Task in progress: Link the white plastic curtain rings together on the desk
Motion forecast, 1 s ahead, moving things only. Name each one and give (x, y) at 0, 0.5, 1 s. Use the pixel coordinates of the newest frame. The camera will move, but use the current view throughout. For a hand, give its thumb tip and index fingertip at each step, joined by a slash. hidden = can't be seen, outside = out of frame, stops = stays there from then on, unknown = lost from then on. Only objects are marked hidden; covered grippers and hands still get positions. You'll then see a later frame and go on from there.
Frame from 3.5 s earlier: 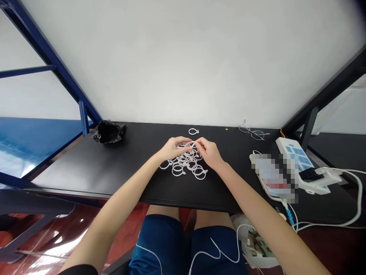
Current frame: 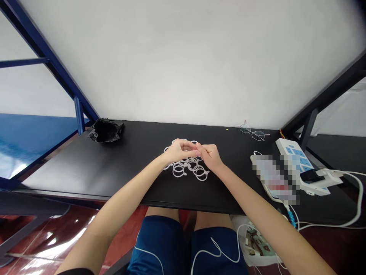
left hand: (200, 154)/(201, 151) (199, 155)/(200, 149) (190, 148)/(190, 141)
right hand: (197, 144)/(206, 158) (197, 145)/(205, 158) (195, 143)/(200, 148)

